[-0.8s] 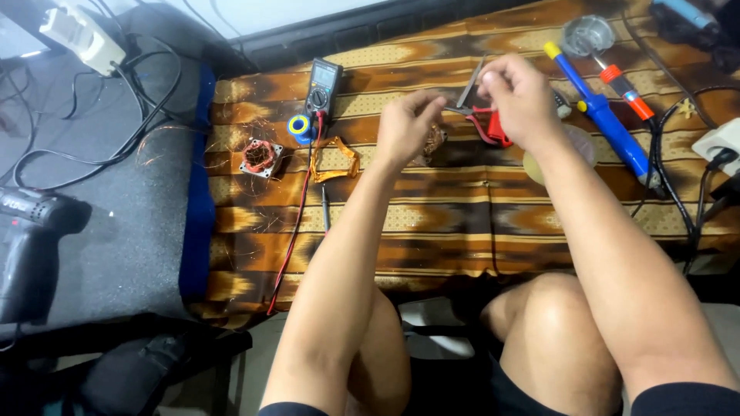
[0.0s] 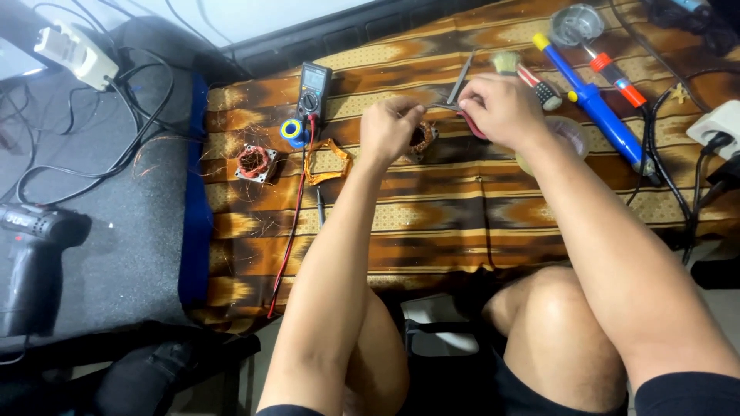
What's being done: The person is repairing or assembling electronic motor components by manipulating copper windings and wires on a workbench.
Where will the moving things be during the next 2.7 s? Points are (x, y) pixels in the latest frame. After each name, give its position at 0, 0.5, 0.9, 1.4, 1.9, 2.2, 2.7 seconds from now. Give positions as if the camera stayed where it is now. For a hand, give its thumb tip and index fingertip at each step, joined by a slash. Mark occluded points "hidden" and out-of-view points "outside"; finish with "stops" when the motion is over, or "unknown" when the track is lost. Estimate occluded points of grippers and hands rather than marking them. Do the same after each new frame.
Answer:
left hand: (423, 107)/(425, 108) (408, 127)/(408, 122) (412, 130)/(410, 126) (418, 136)/(416, 131) (420, 132)/(419, 130) (428, 128)/(425, 127) (417, 139)/(420, 122)
right hand: (463, 100)/(464, 107) (470, 119)/(470, 119) (463, 121)/(462, 123) (452, 141)/(452, 141) (441, 120)/(438, 122) (433, 123)/(418, 101) (525, 76)/(522, 50)

